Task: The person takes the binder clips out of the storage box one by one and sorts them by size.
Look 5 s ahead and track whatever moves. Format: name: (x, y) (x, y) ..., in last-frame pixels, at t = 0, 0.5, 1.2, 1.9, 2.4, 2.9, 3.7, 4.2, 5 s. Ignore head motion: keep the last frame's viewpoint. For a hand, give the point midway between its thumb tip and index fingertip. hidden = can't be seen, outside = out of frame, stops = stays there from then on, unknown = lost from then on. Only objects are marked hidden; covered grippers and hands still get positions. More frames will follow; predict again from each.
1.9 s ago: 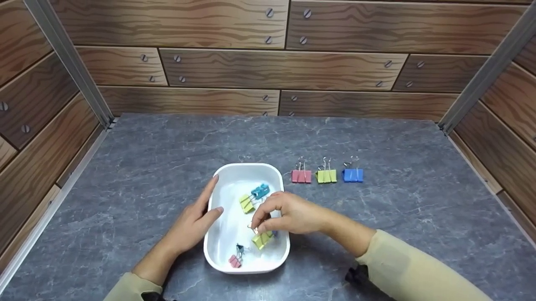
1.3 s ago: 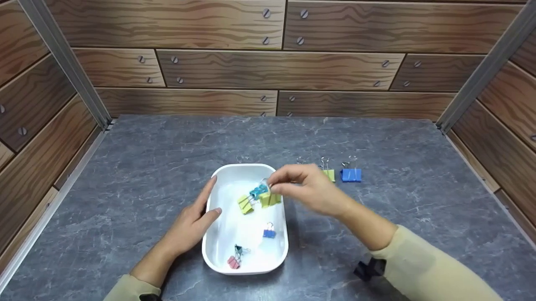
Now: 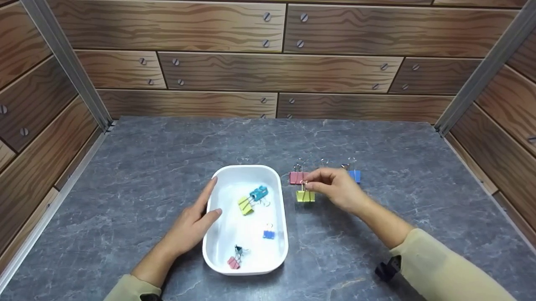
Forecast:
right hand: (311, 188) (310, 192) (310, 194) (312, 193) (312, 179) (284, 183) (267, 194) stops

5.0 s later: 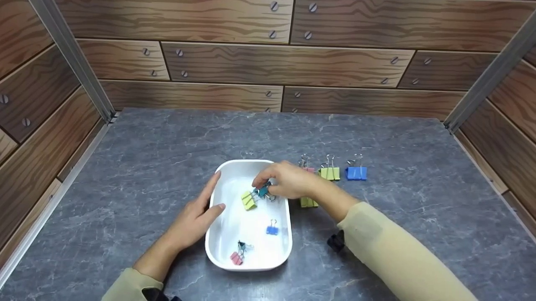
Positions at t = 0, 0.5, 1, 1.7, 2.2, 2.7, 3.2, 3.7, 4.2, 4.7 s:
medium teal binder clip: (263, 191) (265, 194) (265, 194) (268, 177) (292, 167) (322, 168) (332, 178) (336, 188) (337, 196) (338, 198)
right hand: (270, 191) (266, 190) (267, 188) (272, 169) (296, 158) (325, 158) (336, 168) (338, 177) (339, 184) (340, 188)

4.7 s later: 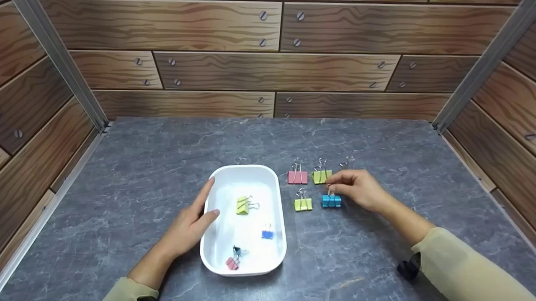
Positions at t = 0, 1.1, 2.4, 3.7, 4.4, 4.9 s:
right hand: (333, 190) (334, 191) (336, 180) (260, 198) (258, 201) (258, 203)

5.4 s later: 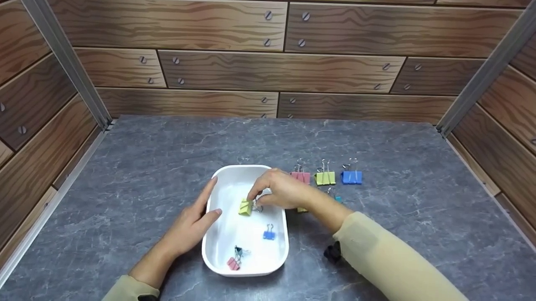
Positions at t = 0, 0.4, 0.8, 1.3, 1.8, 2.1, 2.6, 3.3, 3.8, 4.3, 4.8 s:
medium yellow binder clip: (245, 207) (245, 207) (246, 208) (251, 209) (251, 197) (257, 187) (304, 172) (353, 188) (360, 198) stops
right hand: (261, 205) (261, 207) (261, 206) (260, 202) (258, 190) (264, 179) (308, 165) (356, 177) (363, 187) stops

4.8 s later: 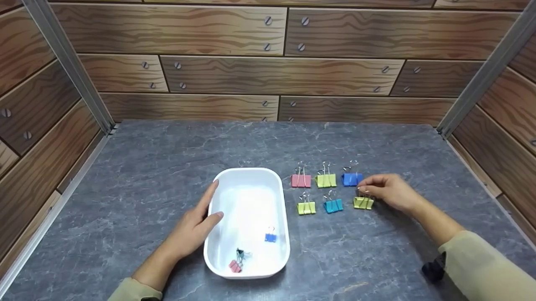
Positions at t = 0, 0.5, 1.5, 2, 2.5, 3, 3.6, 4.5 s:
small pink binder clip: (235, 266) (235, 266) (235, 266) (235, 266) (235, 266) (235, 266) (235, 266) (249, 266)
right hand: (363, 192) (364, 192) (362, 170) (312, 184) (263, 218) (250, 245) (251, 255) (252, 250)

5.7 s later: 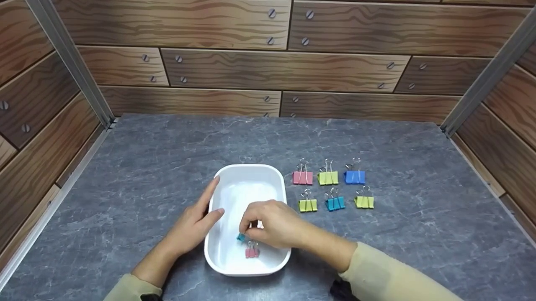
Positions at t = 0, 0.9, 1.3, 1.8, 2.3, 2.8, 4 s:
small teal binder clip: (242, 238) (250, 219) (285, 206) (310, 222) (313, 232) stops
right hand: (253, 234) (257, 212) (291, 201) (314, 216) (317, 224) stops

